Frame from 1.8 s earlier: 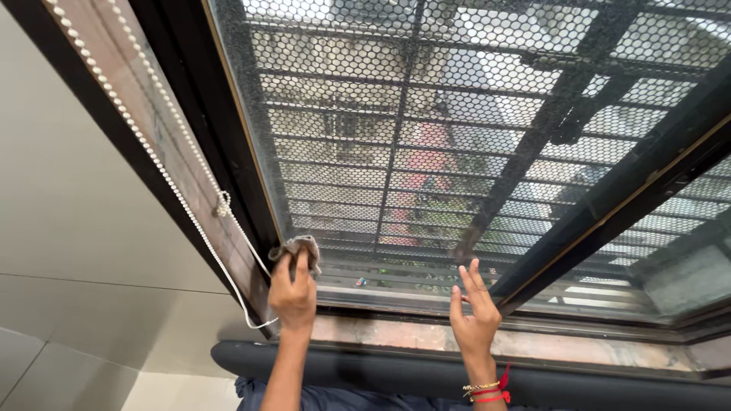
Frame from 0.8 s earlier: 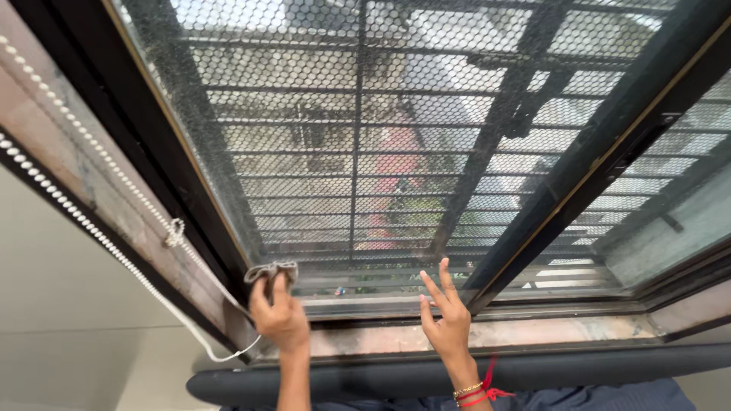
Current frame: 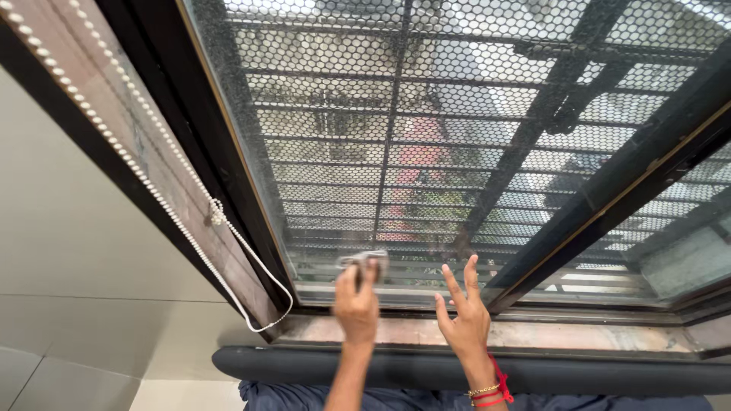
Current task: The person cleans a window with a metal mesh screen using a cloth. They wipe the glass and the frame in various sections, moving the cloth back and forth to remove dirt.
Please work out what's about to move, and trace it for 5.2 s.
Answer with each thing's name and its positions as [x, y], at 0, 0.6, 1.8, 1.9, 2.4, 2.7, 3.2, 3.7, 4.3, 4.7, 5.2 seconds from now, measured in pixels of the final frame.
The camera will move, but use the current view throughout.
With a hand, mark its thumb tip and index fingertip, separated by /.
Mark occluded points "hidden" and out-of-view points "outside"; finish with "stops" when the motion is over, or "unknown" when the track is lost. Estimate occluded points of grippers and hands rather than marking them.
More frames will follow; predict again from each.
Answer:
gray cleaning cloth: [364, 263] [368, 272] [413, 260] [415, 266] [415, 287] [420, 297] [443, 288] [478, 252] [496, 267] [511, 269] [494, 284]
left hand: [364, 274]/[366, 261] [372, 286]/[376, 266] [410, 276]/[417, 262] [409, 281]/[416, 267] [386, 295]/[391, 283] [395, 305]/[392, 296] [423, 327]/[424, 307] [379, 282]/[395, 251] [366, 282]/[392, 257] stops
right hand: [437, 295]/[444, 265] [418, 295]/[426, 262] [438, 292]/[434, 269] [447, 285]/[443, 269] [428, 297]/[425, 286] [431, 294]/[431, 282] [441, 290]/[451, 278] [480, 273]/[476, 251] [494, 272]/[505, 254] [506, 275]/[517, 259] [495, 285]/[506, 266]

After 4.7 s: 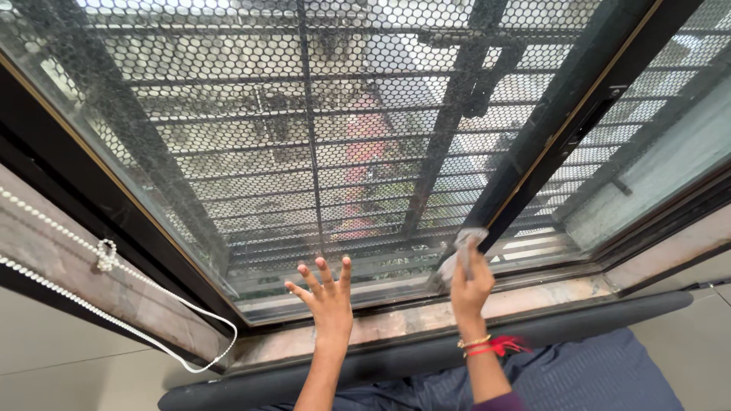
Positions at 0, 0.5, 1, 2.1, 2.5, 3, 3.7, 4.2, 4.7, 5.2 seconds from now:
gray cleaning cloth: [463, 251] [449, 268] [455, 265] [436, 262] [447, 258] [452, 250] [424, 261] [430, 263] [425, 268] [430, 259]
right hand: [459, 257]/[467, 241] [450, 269]/[458, 248] [458, 264]/[467, 246] [450, 271]/[443, 259] [462, 269]/[453, 251] [464, 269]/[456, 246] [437, 275]/[424, 259] [442, 274]/[431, 259] [439, 283]/[425, 264] [443, 271]/[433, 255]

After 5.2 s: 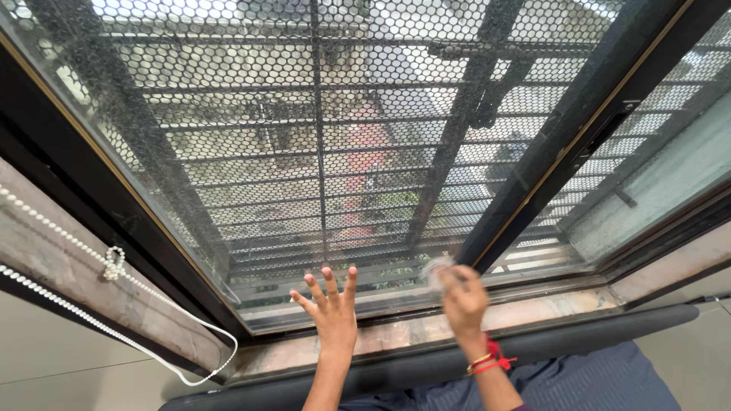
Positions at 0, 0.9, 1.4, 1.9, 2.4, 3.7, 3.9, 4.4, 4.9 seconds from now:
gray cleaning cloth: [437, 272] [474, 257] [476, 256] [464, 263] [442, 270] [447, 260] [418, 284] [440, 263] [461, 235]
left hand: [327, 297]/[352, 269] [329, 296]/[349, 267] [330, 293]/[349, 268] [331, 293]/[349, 267] [329, 295]/[349, 268] [327, 295]/[351, 269] [327, 294]/[349, 267] [333, 297]/[352, 267] [343, 307]/[316, 273]
right hand: [450, 284]/[440, 267] [482, 265]/[485, 245] [484, 263]/[487, 244] [471, 271]/[474, 251] [445, 283]/[442, 272] [446, 270]/[445, 257] [434, 294]/[415, 279] [447, 277]/[441, 255] [459, 254]/[459, 229]

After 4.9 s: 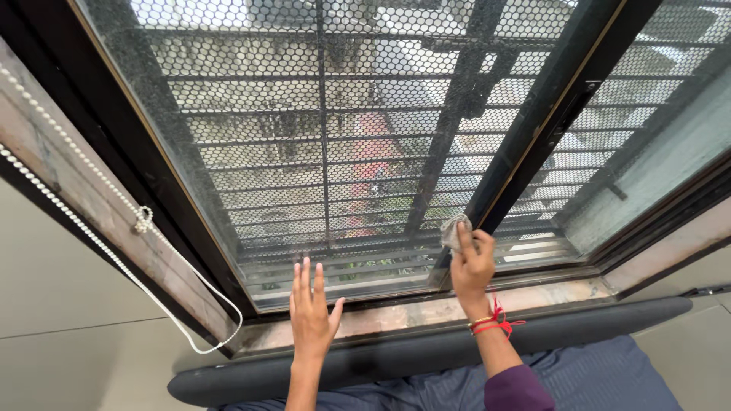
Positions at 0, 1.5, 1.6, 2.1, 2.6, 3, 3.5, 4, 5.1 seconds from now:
gray cleaning cloth: [457, 233] [391, 309] [397, 308] [387, 300] [418, 286] [426, 264] [463, 256] [450, 262] [453, 264]
left hand: [342, 298]/[317, 263] [372, 314]/[371, 308] [382, 316]/[380, 309] [386, 331]/[381, 313] [371, 320]/[365, 297] [351, 294]/[349, 268] [354, 306]/[355, 266] [346, 298]/[355, 269] [341, 296]/[357, 268]
right hand: [455, 251]/[455, 226] [405, 301]/[410, 283] [407, 302]/[414, 284] [392, 311]/[394, 293] [424, 290]/[436, 279] [429, 274]/[423, 264] [463, 263]/[468, 252] [451, 275]/[450, 257] [463, 279]/[459, 262]

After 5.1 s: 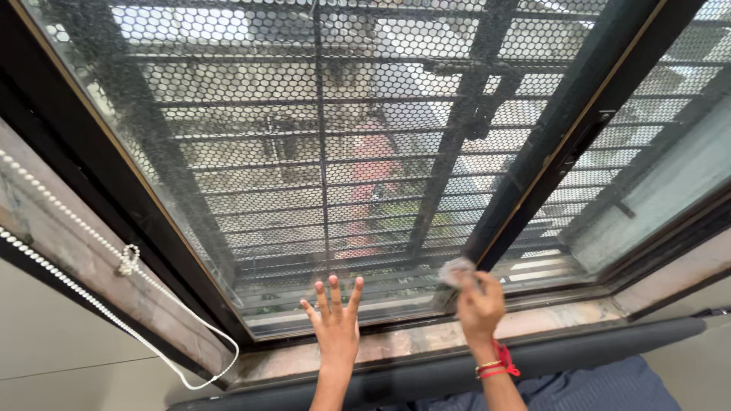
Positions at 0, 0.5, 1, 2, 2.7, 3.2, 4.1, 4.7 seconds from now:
gray cleaning cloth: [458, 273] [464, 273] [437, 279] [436, 278] [410, 282] [406, 284] [400, 269] [377, 268]
left hand: [344, 308]/[360, 279] [356, 310]/[361, 280] [356, 309]/[361, 279] [355, 309]/[363, 277] [355, 309]/[362, 277] [357, 308]/[363, 276] [410, 319]/[383, 284] [375, 289]/[379, 274]
right hand: [468, 287]/[464, 271] [470, 282]/[471, 264] [440, 293]/[434, 278] [448, 291]/[438, 276] [428, 295]/[418, 285] [425, 294]/[415, 281] [393, 291]/[403, 261] [385, 299]/[393, 263]

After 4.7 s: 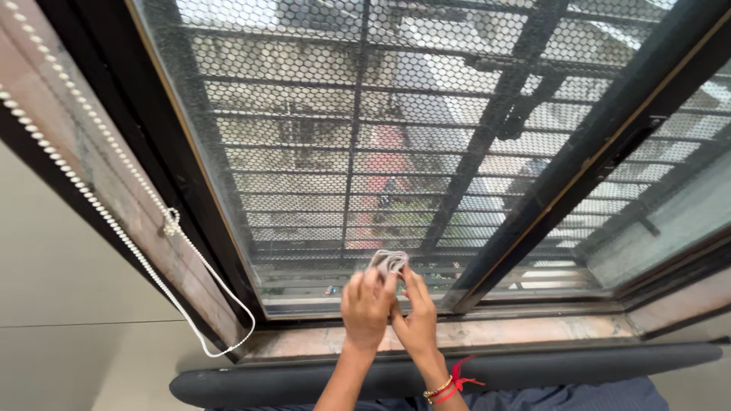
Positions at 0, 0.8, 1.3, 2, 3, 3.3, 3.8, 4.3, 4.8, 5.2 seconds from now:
gray cleaning cloth: [388, 265] [323, 259] [238, 265] [263, 265] [359, 258] [315, 266] [394, 258] [383, 251] [445, 240] [493, 241]
left hand: [384, 284]/[391, 269] [323, 278]/[329, 264] [249, 281]/[242, 267] [274, 287]/[266, 263] [359, 273]/[362, 251] [336, 273]/[317, 259] [394, 277]/[403, 254] [399, 262]/[386, 243] [450, 262]/[452, 239] [485, 259]/[484, 234]
right hand: [392, 296]/[405, 262] [406, 294]/[415, 270] [379, 301]/[389, 270] [404, 290]/[410, 267] [447, 263]/[455, 269] [450, 262]/[458, 275] [450, 261]/[458, 275] [496, 263]/[506, 266] [497, 264]/[505, 261] [513, 266]/[521, 260]

